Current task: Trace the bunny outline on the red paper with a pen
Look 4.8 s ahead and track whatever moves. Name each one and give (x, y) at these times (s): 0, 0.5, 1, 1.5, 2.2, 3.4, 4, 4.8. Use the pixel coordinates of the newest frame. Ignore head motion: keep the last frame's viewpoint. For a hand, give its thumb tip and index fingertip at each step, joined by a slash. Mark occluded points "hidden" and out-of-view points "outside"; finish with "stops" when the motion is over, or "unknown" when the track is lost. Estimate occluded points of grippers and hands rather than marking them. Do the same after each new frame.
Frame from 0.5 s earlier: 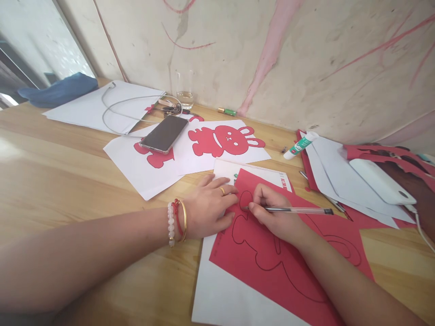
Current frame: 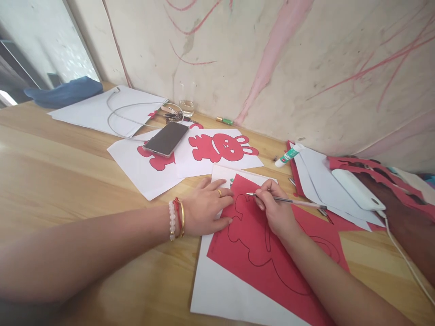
clear ballpoint pen with black cap: (285, 200) (289, 202) (298, 213) (284, 201) (279, 206) stops
red paper with bunny outline: (279, 249) (277, 249) (275, 257) (269, 251) stops
left hand: (230, 219)/(232, 206) (232, 223)/(223, 219) (233, 219)/(230, 202) (233, 220)/(234, 196) stops
right hand: (256, 190)/(265, 198) (262, 186)/(270, 195) (267, 197)/(276, 208) (253, 192)/(263, 198) (247, 195)/(256, 201) (247, 196)/(257, 202) (249, 198)/(258, 203) (250, 199)/(259, 203)

